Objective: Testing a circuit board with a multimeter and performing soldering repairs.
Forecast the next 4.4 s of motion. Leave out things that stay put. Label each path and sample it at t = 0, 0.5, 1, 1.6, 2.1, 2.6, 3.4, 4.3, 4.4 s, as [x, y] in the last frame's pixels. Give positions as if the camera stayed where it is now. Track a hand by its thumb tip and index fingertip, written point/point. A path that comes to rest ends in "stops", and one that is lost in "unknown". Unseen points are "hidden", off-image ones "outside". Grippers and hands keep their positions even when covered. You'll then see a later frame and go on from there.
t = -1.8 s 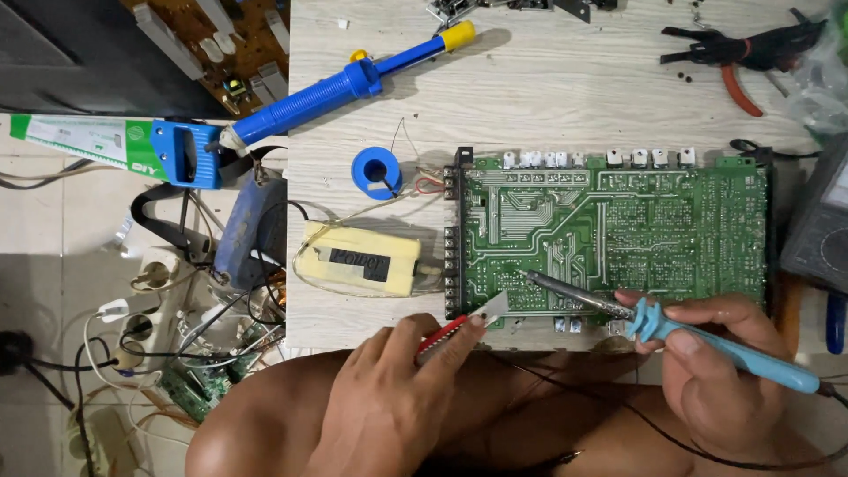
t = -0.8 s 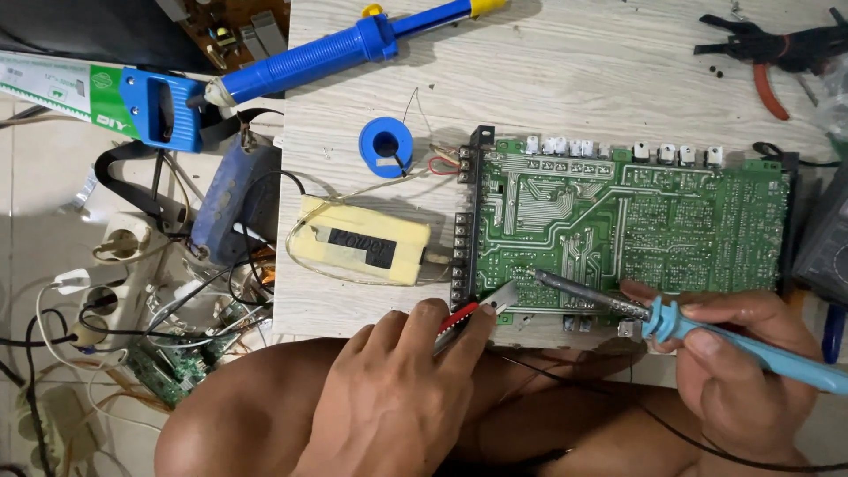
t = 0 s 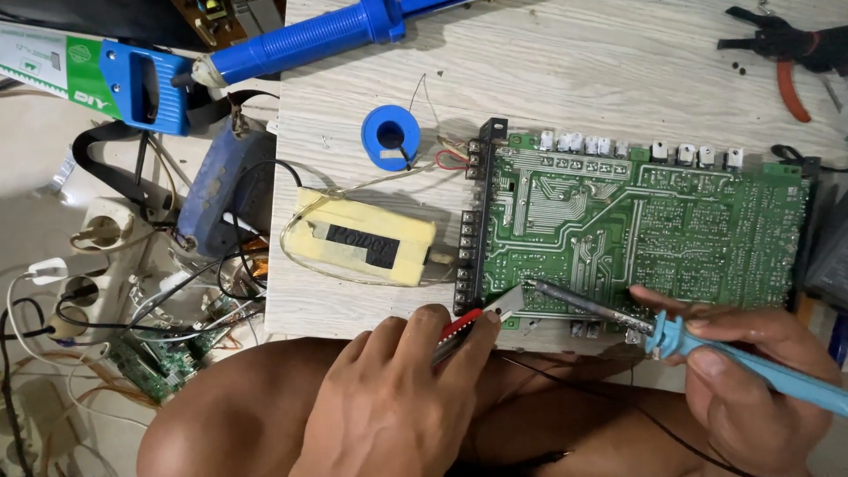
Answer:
left hand: [464, 370]/[486, 311] [461, 367]/[486, 313] [454, 369]/[486, 312] [456, 369]/[484, 312] [461, 368]/[487, 310] [457, 383]/[461, 310] [450, 375]/[464, 318] [450, 355]/[469, 311] [452, 350]/[468, 309]
right hand: [706, 355]/[709, 339] [708, 356]/[709, 338] [714, 355]/[713, 332] [714, 353]/[710, 335] [715, 353]/[710, 334] [734, 362]/[732, 335] [718, 358]/[707, 336] [704, 362]/[693, 334] [705, 359]/[695, 336]

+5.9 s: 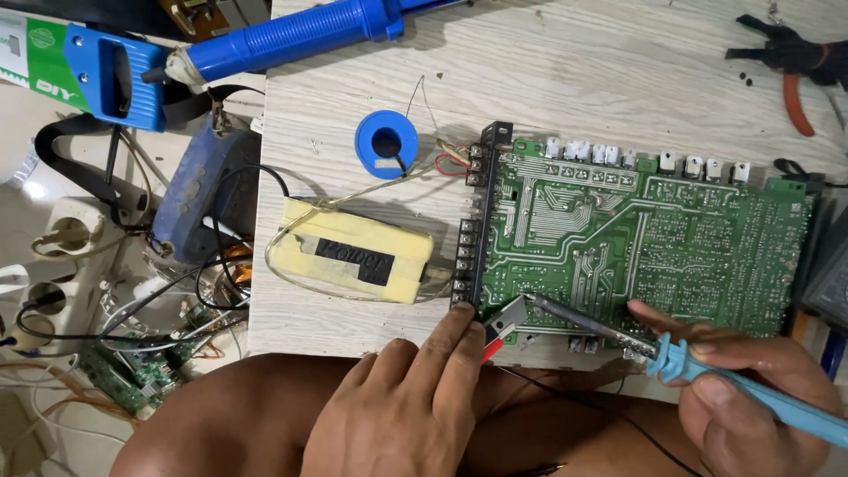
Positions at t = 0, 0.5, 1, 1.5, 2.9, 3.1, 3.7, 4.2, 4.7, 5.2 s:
light blue soldering iron: [682, 364] [692, 354] [695, 342] [748, 393] [672, 389] stops
red utility knife: [482, 344] [483, 343] [470, 364] [452, 347] [464, 273] stops
left hand: [457, 387]/[466, 326] [458, 384]/[467, 327] [469, 392]/[460, 331] [449, 386]/[446, 306] [479, 306]/[464, 236] stops
right hand: [712, 380]/[712, 364] [731, 371]/[720, 353] [727, 362]/[724, 334] [773, 421]/[776, 404] [693, 413]/[685, 383] [690, 413]/[687, 385] [687, 416]/[681, 395] [691, 411]/[687, 393] [690, 413]/[680, 392] [695, 408]/[686, 388]

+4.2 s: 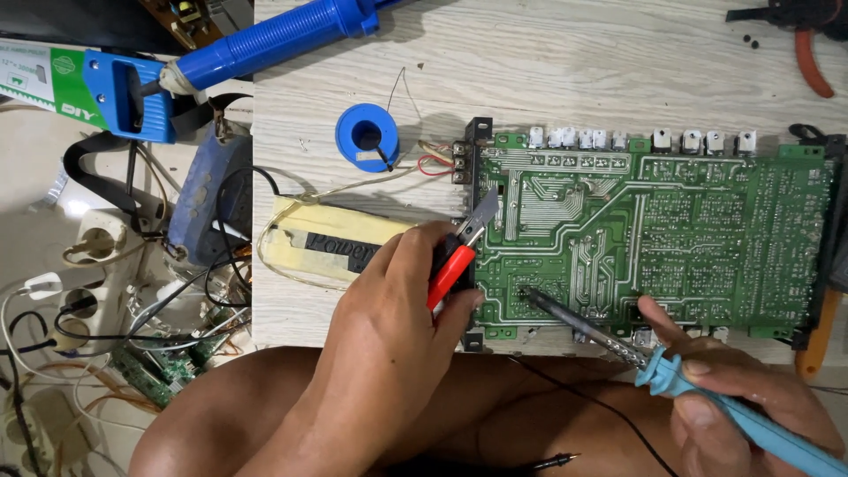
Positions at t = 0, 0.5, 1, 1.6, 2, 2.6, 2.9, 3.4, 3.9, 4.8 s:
light blue soldering iron: [673, 379] [674, 379] [675, 379] [672, 378] [672, 378] [674, 377] [674, 378] [677, 386] [722, 379] [759, 328]
red utility knife: [450, 272] [451, 272] [451, 272] [451, 272] [451, 272] [450, 273] [452, 273] [450, 274] [447, 281] [432, 327]
left hand: [468, 302]/[446, 234] [468, 303]/[446, 232] [468, 303]/[447, 236] [470, 303]/[446, 234] [468, 304]/[447, 236] [469, 305]/[447, 234] [469, 304]/[447, 234] [468, 305]/[448, 236] [483, 301]/[449, 232] [449, 367]/[494, 299]
right hand: [695, 403]/[690, 385] [695, 405]/[684, 384] [697, 399]/[687, 379] [696, 396]/[680, 373] [692, 397]/[680, 380] [694, 394]/[683, 375] [694, 396]/[685, 377] [710, 384]/[659, 341] [748, 390]/[725, 375] [769, 354]/[781, 326]

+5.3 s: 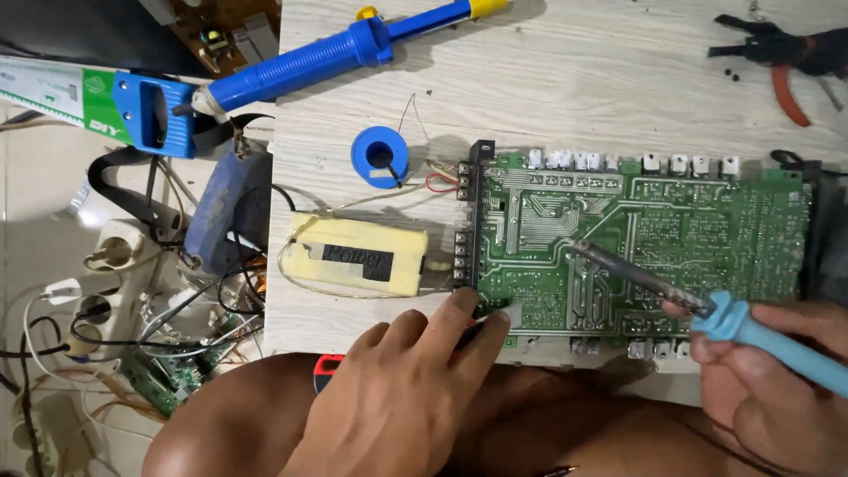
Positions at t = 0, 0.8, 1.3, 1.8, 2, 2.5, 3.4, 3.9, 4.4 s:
light blue soldering iron: [731, 321] [700, 345] [688, 347] [681, 344] [678, 344] [683, 348] [676, 354] stops
red utility knife: [431, 342] [428, 342] [430, 345] [430, 354] [432, 356] [426, 339] [448, 330] stops
left hand: [464, 373]/[497, 313] [478, 371]/[498, 312] [469, 372]/[496, 310] [469, 375]/[492, 310] [459, 377]/[489, 304] [464, 365]/[481, 296] [462, 367]/[486, 308] stops
right hand: [747, 351]/[767, 314] [714, 358]/[669, 317] [715, 351]/[701, 348] [711, 356]/[703, 337] [712, 352]/[704, 338] [708, 363]/[708, 343] [698, 369]/[694, 349] stops

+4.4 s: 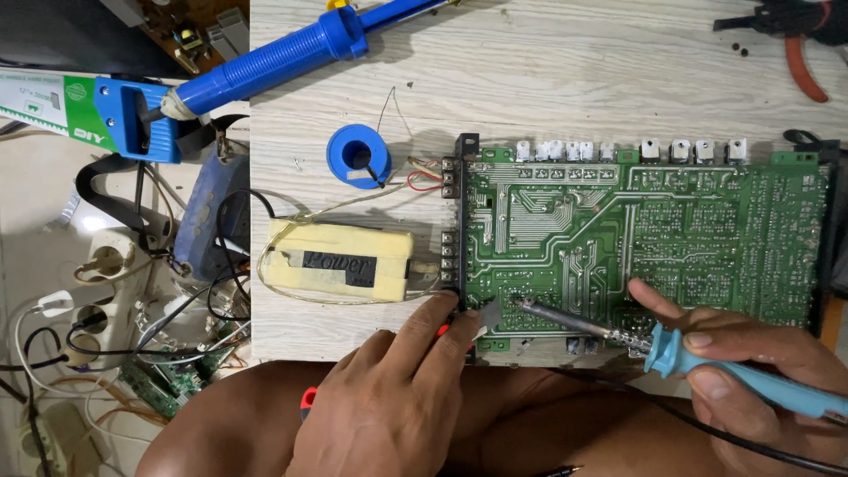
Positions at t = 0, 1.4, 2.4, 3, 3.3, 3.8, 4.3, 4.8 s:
light blue soldering iron: [678, 355] [678, 356] [678, 359] [679, 360] [679, 359] [732, 337] [793, 431] hidden
red utility knife: [435, 337] [435, 338] [435, 338] [435, 338] [437, 338] [445, 338] [338, 391] [113, 387]
left hand: [451, 371]/[471, 314] [454, 369]/[470, 316] [453, 373]/[472, 315] [455, 373]/[467, 318] [456, 370]/[466, 318] [445, 355]/[445, 294] [360, 422]/[351, 340] [6, 362]/outside
right hand: [702, 372]/[697, 348] [709, 371]/[701, 347] [700, 377]/[695, 358] [704, 376]/[699, 354] [703, 376]/[696, 350] [736, 339]/[666, 297] [742, 473]/[787, 469] unknown

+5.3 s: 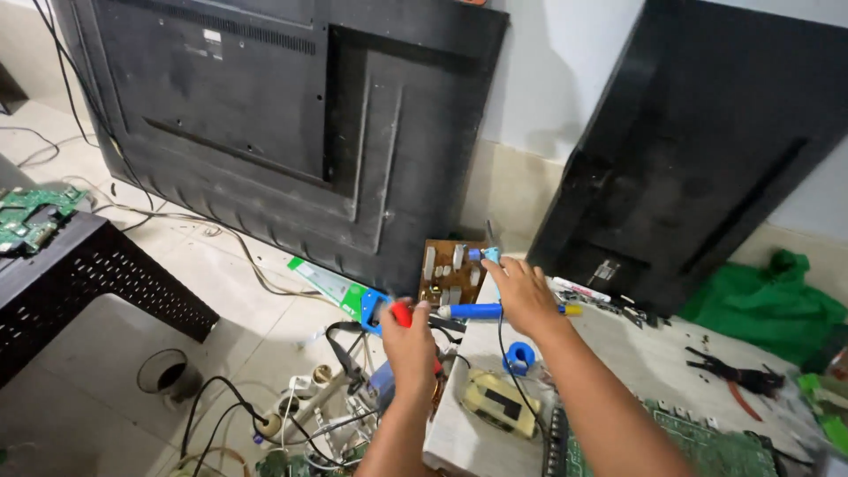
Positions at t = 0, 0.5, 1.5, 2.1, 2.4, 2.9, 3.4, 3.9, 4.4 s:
red utility knife: [403, 317] [428, 320] [476, 310] [472, 310] [450, 303] [507, 385] [655, 381] [632, 355] [632, 351]
blue desoldering pump: [497, 311] [497, 311] [537, 321] [637, 343] [627, 335] [638, 334] stops
left hand: [423, 303]/[408, 298] [445, 307]/[436, 301] [482, 317]/[482, 296] [484, 318]/[479, 298] [479, 309]/[468, 293] [541, 369]/[549, 361] [542, 379]/[527, 346] [506, 343]/[510, 332] [511, 354]/[517, 345]
right hand: [510, 293]/[485, 260] [512, 298]/[479, 267] [556, 331]/[542, 314] [649, 359]/[643, 334] [645, 354]/[639, 327] [614, 454]/[627, 407] [700, 418]/[692, 397] [679, 376]/[673, 359] outside

